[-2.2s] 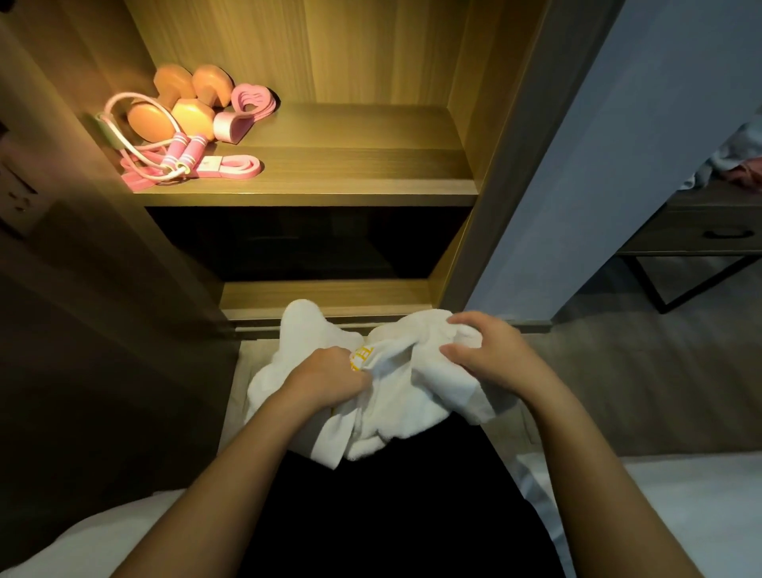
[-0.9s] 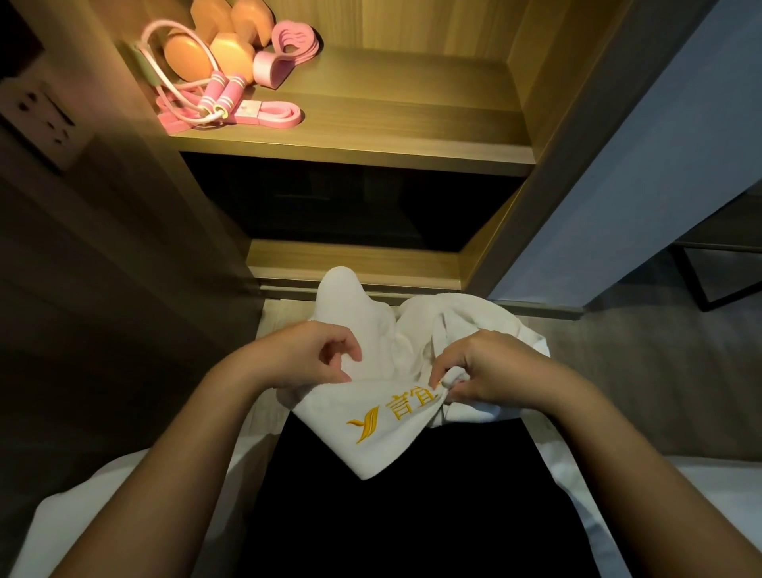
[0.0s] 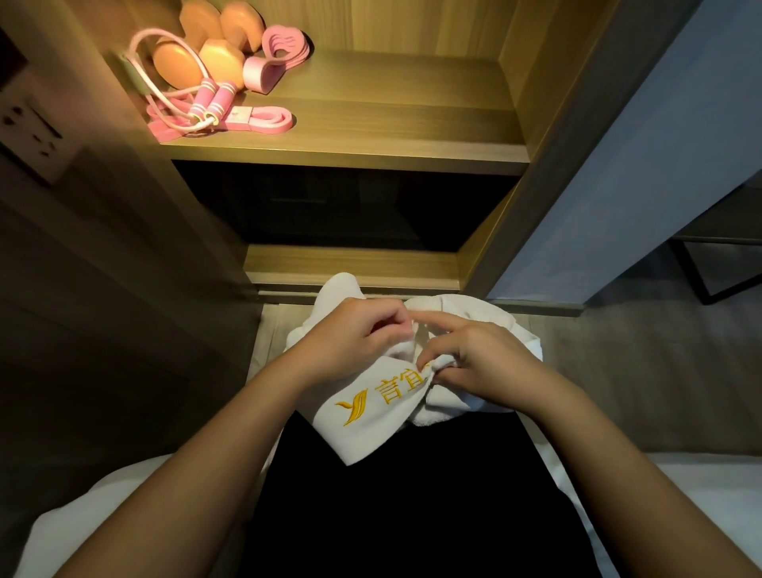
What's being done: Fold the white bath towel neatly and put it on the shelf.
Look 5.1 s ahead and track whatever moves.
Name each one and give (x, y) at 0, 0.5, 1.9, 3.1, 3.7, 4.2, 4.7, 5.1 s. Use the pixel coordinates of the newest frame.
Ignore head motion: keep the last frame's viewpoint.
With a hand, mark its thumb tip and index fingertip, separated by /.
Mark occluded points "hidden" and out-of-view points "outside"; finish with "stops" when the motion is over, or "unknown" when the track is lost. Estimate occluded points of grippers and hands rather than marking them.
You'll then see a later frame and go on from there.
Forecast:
white bath towel: (399, 372) (389, 358) (404, 366) (406, 343) (399, 342) (402, 330) (402, 318) (387, 299)
left hand: (412, 329)/(409, 340) (348, 289)/(343, 296) (391, 326)/(393, 304) (376, 348)/(378, 349) (398, 268)/(404, 286) (398, 251)/(405, 269) (375, 224)/(380, 237) (297, 172)/(313, 177)
right hand: (430, 376)/(414, 372) (434, 362)/(425, 350) (441, 356)/(433, 346) (444, 325)/(439, 311) (439, 322)/(438, 286) (408, 356)/(402, 349) (426, 366)/(398, 340) (432, 323)/(420, 323)

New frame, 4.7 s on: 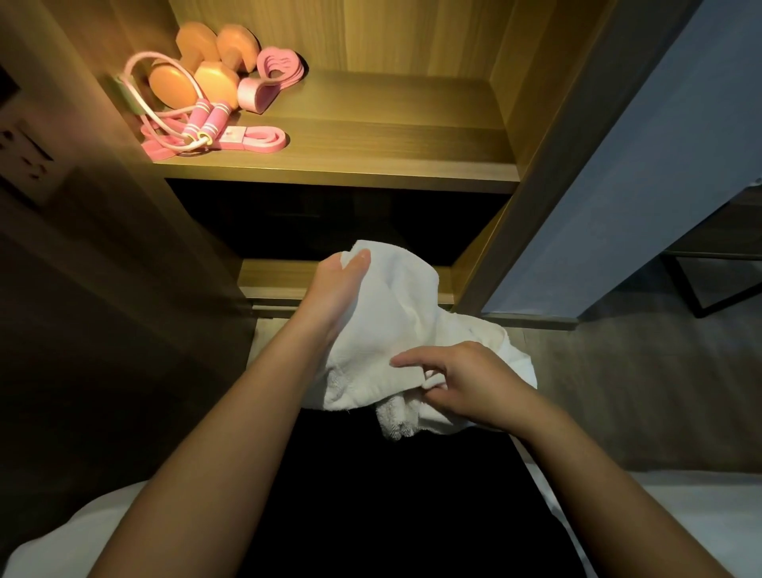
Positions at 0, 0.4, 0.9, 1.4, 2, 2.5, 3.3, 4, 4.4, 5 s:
white bath towel: (393, 340) (377, 322) (380, 338) (419, 341) (408, 349) (404, 359) (419, 352) (422, 355) (419, 354) (400, 220)
left hand: (366, 246)/(371, 258) (287, 197)/(303, 201) (329, 282)/(327, 279) (413, 267)/(423, 268) (406, 308)/(416, 315) (407, 332)/(400, 346) (374, 332)/(370, 345) (372, 337)/(369, 350) (381, 336)/(372, 343) (82, 29)/(87, 42)
right hand: (418, 388)/(390, 362) (423, 346)/(411, 346) (417, 340)/(408, 342) (448, 312)/(439, 306) (417, 317)/(413, 318) (407, 338)/(407, 335) (484, 374)/(482, 389) (499, 383)/(496, 391) (494, 379)/(490, 380) (707, 124)/(692, 156)

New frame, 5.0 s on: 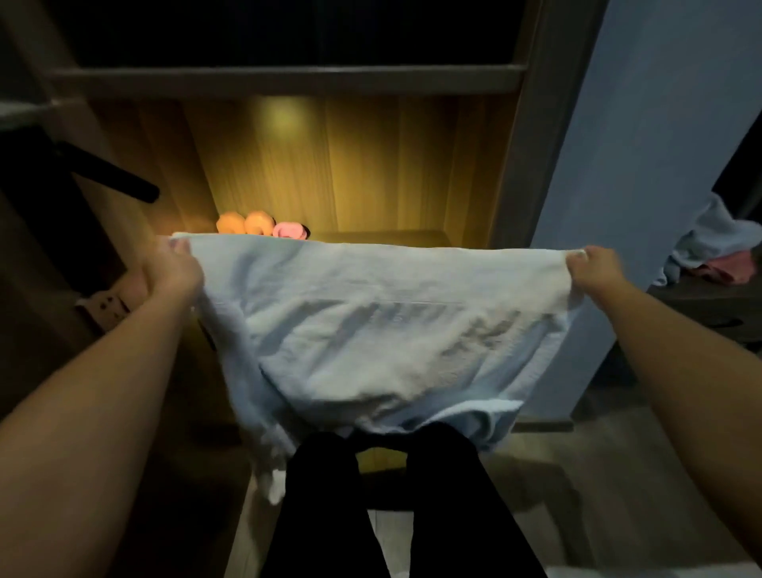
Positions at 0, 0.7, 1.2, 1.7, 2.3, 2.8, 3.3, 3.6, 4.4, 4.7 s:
white bath towel: (379, 334) (383, 339) (400, 359) (384, 347) (384, 352) (375, 356) (368, 348) (376, 362) (368, 372) (366, 366)
left hand: (179, 238)/(177, 243) (290, 182)/(288, 203) (430, 266)/(430, 265) (344, 242)/(346, 243) (316, 233)/(317, 232) (277, 232)/(278, 229) (330, 241)/(332, 239) (398, 281)/(401, 282) (368, 252)/(377, 245) (351, 281)/(352, 284)
right hand: (572, 256)/(572, 275) (486, 200)/(481, 212) (420, 268)/(419, 257) (472, 405)/(476, 401) (545, 418)/(534, 414) (569, 459)/(572, 464) (543, 430)/(542, 435) (419, 306)/(423, 275) (369, 310)/(368, 314) (373, 298)/(378, 309)

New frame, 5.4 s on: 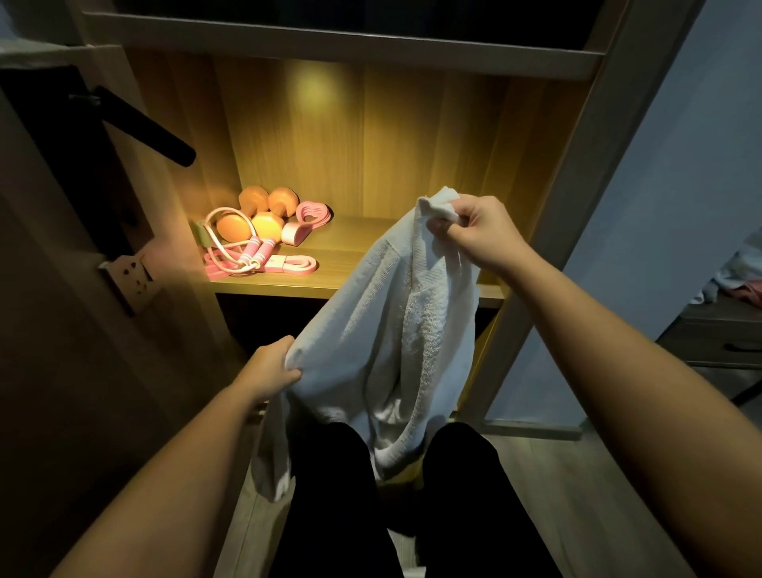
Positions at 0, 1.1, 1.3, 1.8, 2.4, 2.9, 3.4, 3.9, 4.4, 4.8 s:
white bath towel: (387, 340) (389, 355) (390, 358) (394, 363) (416, 358) (404, 349) (406, 308) (416, 342) (506, 401) (507, 465)
left hand: (301, 372)/(299, 361) (233, 435)/(233, 446) (233, 446)/(240, 444) (220, 415)/(197, 410) (396, 257)/(406, 254) (347, 227)/(352, 231) (177, 213)/(163, 223) (244, 159)/(258, 162) (459, 77)/(513, 138) (498, 246)/(516, 237)
right hand: (431, 220)/(443, 238) (467, 233)/(465, 237) (469, 236)/(469, 242) (461, 257)/(465, 271) (423, 294)/(425, 299) (465, 263)/(462, 269) (624, 251)/(616, 266) (586, 174)/(568, 167) (527, 149)/(495, 172) (531, 281)/(480, 273)

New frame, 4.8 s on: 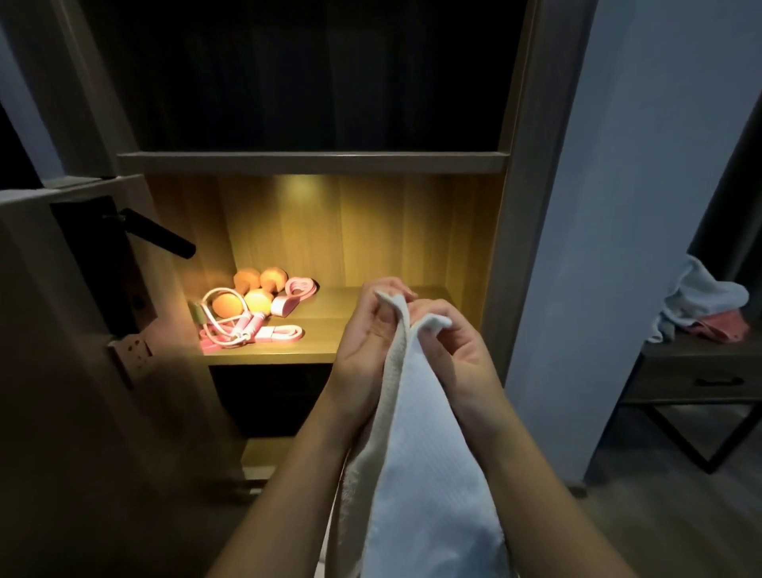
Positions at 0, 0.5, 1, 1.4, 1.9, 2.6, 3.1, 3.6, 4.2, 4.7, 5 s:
white bath towel: (419, 465) (391, 467) (372, 459) (370, 463) (365, 469) (364, 478) (382, 481) (391, 528) (412, 518) (412, 523) (414, 526)
left hand: (403, 301)/(418, 294) (394, 342)/(393, 348) (370, 360)/(383, 366) (374, 375)/(386, 383) (363, 367)/(368, 388) (371, 372)/(377, 386) (383, 396)/(389, 379) (344, 453)/(344, 454) (375, 544)/(382, 518) (361, 550)/(371, 509) (368, 548)/(356, 513)
right hand: (416, 323)/(392, 321) (382, 371)/(393, 360) (374, 383)/(377, 369) (372, 388)/(383, 371) (379, 395)/(372, 392) (379, 374)/(381, 377) (380, 382)/(381, 364) (404, 406)/(407, 400) (455, 394)/(456, 392) (450, 400)/(453, 396) (460, 408)/(461, 402)

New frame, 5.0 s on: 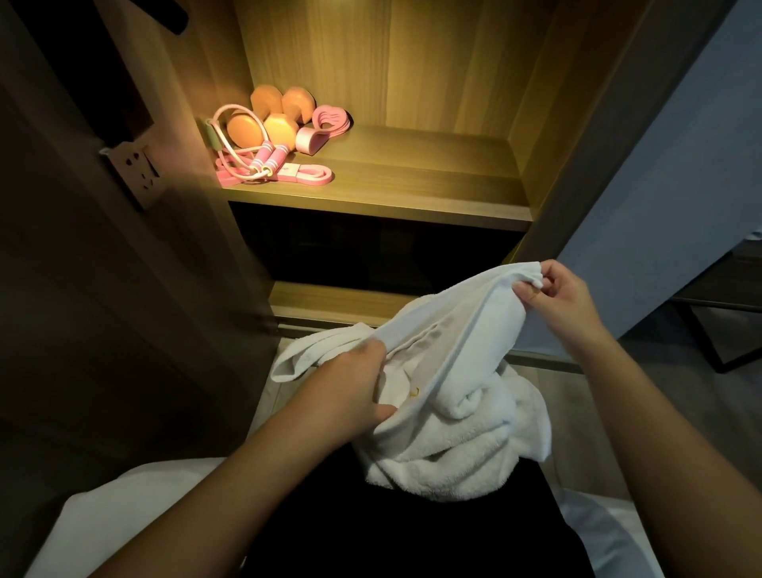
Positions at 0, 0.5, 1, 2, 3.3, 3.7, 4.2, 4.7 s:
white bath towel: (443, 387) (442, 392) (439, 395) (525, 41) (503, 115) (513, 136) (516, 104) (463, 120)
left hand: (395, 400)/(385, 368) (393, 424)/(393, 395) (383, 427)/(391, 408) outside (352, 65)/(353, 42) (373, 124)/(370, 119) outside outside
right hand: (514, 281)/(517, 275) (507, 293)/(512, 285) (508, 298)/(513, 294) outside outside outside outside outside

